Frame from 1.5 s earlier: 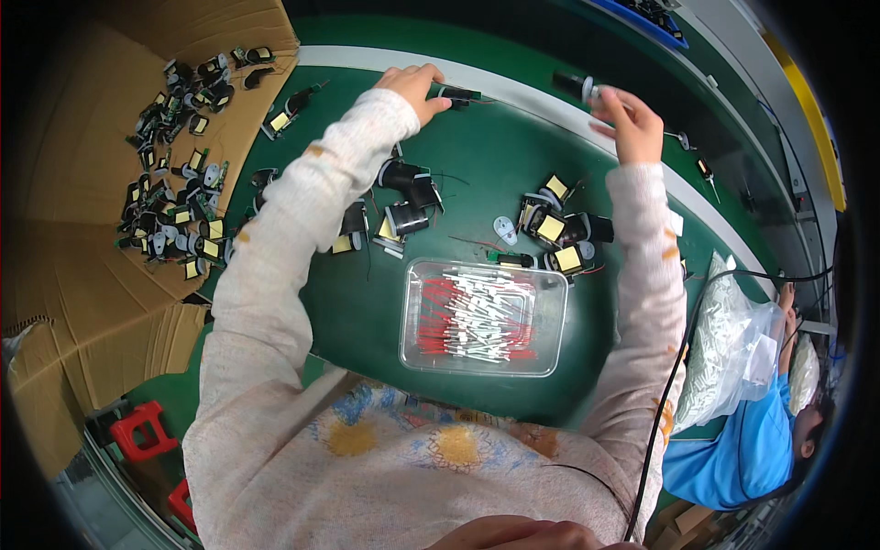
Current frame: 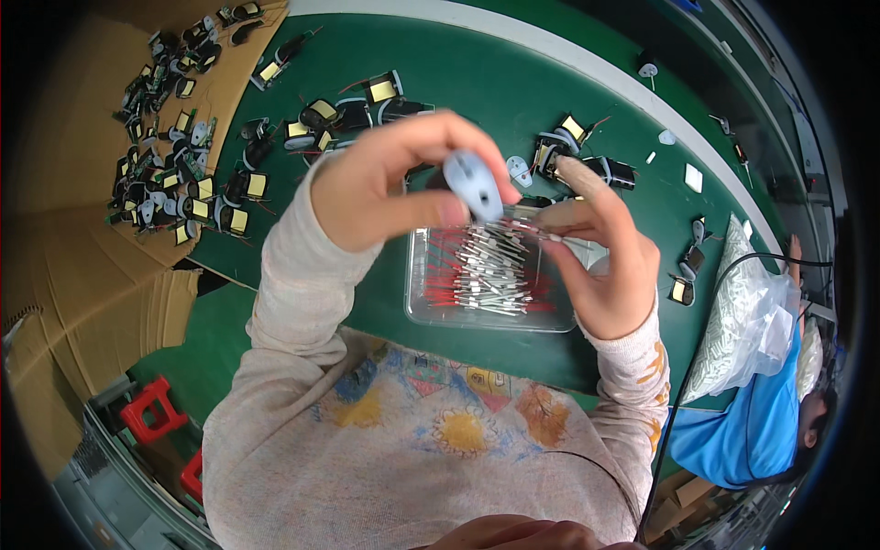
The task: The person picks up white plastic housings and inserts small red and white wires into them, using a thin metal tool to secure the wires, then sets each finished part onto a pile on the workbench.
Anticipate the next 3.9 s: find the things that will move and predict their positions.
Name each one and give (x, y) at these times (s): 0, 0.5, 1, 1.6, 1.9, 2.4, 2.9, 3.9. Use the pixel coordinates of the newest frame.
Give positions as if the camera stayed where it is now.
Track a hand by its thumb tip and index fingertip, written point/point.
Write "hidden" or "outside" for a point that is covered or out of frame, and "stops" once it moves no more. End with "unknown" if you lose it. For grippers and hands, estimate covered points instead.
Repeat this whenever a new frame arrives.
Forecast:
black module with pale round cap: (465, 183) (506, 249) (520, 260) (533, 258) (533, 265) (532, 261) (531, 262) (522, 255)
thin red and white wire: (533, 230) (564, 237) (598, 246) (639, 301) (630, 307) (606, 317) (583, 317) (562, 242)
left hand: (475, 232)/(500, 174) (507, 279)/(538, 251) (527, 304)/(556, 259) (533, 285)/(539, 234) (530, 289)/(538, 243) (529, 272)/(540, 241) (521, 269)/(533, 237) (529, 271)/(516, 246)
right hand: (556, 243)/(561, 166) (568, 274)/(542, 243) (575, 251)/(585, 227) (613, 302)/(634, 284) (599, 306)/(631, 284) (595, 315)/(623, 299) (575, 306)/(602, 293) (570, 280)/(570, 258)

